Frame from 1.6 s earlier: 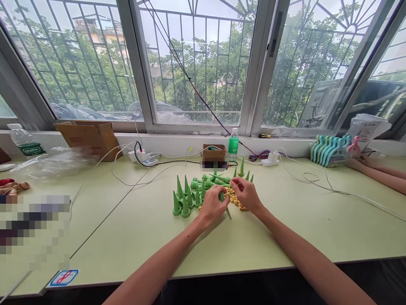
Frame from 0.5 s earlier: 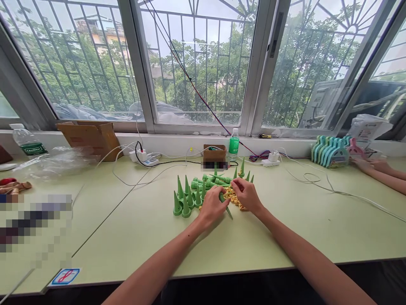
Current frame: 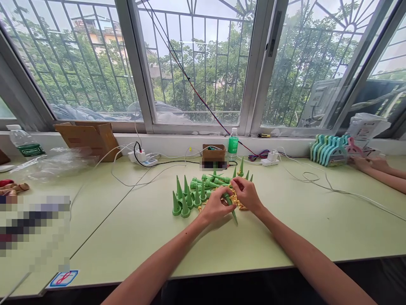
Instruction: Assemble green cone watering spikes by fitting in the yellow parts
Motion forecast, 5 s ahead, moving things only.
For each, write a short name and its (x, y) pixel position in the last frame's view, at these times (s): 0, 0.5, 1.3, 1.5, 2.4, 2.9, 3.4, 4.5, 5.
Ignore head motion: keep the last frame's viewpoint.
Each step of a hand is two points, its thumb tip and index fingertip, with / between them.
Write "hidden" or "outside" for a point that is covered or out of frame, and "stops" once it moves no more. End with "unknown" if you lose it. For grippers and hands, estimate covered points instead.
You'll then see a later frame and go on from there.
green cone watering spike: (231, 207) (232, 210) (223, 198) stops
left hand: (235, 205)/(234, 197) (237, 211)/(236, 204) (228, 195)/(226, 191) (227, 194)/(224, 191) (226, 195)/(225, 193) (227, 194)/(226, 190) (225, 194)/(225, 186) stops
right hand: (232, 182)/(232, 186) (232, 181)/(232, 186) (232, 181)/(232, 186) (233, 181)/(233, 187) (230, 185)/(230, 189) (228, 187)/(227, 190) (226, 189)/(224, 190) (226, 189)/(225, 192) (227, 186)/(231, 197)

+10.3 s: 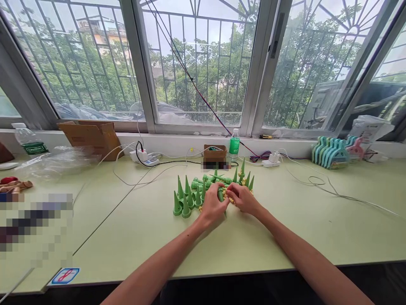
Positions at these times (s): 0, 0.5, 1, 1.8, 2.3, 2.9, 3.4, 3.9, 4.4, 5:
left hand: (227, 196)/(226, 188) (228, 196)/(227, 189) (228, 196)/(227, 188) (229, 197)/(230, 189) (229, 197)/(229, 185) (232, 196)/(229, 188) (227, 187)/(223, 187) (223, 185)/(222, 184) (227, 187)/(226, 188) (229, 190)/(228, 191)
right hand: (227, 191)/(228, 196) (227, 190)/(231, 198) (227, 189)/(232, 199) (229, 188)/(237, 200) (229, 187)/(239, 199) (230, 185)/(240, 197) (230, 186)/(234, 195) (229, 187)/(232, 196) stops

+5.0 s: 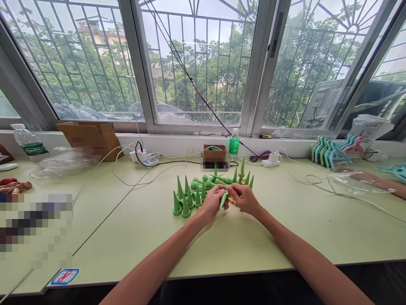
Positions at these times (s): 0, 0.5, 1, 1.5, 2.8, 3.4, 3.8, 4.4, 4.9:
green cone watering spike: (224, 198) (225, 197) (224, 191) (227, 191) (232, 194) stops
left hand: (229, 190)/(228, 191) (226, 187)/(226, 189) (221, 184)/(220, 186) (225, 186)/(222, 187) (227, 191)/(228, 189) (230, 197)/(228, 199) (230, 199)/(229, 202) stops
right hand: (228, 188)/(233, 199) (231, 185)/(233, 198) (233, 191)/(229, 190) (230, 188)/(229, 188) (234, 182)/(235, 189) (235, 181)/(233, 186) (234, 181)/(232, 187) (232, 183)/(233, 189) (230, 184)/(232, 189)

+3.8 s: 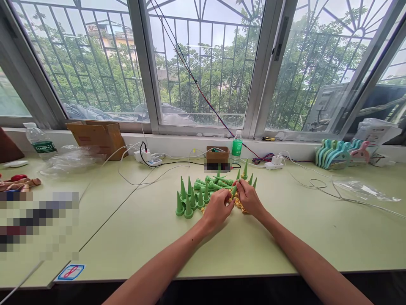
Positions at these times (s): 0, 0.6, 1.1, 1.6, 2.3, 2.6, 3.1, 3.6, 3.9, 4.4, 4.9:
green cone watering spike: (233, 192) (235, 194) (234, 195) (233, 194) (237, 182) (236, 178) (231, 170) (231, 171) (230, 173) stops
left hand: (232, 201)/(231, 204) (234, 202)/(231, 206) (232, 200)/(229, 205) (232, 196)/(229, 205) (233, 194)/(231, 198) (238, 204)/(231, 212) (240, 207)/(232, 215) (240, 208)/(234, 218) (241, 209)/(235, 219) stops
right hand: (237, 183)/(234, 188) (235, 184)/(236, 191) (233, 186)/(235, 191) (232, 187)/(236, 194) (238, 178)/(241, 183) (235, 172)/(235, 174) (231, 163)/(231, 165) (229, 172)/(229, 170) stops

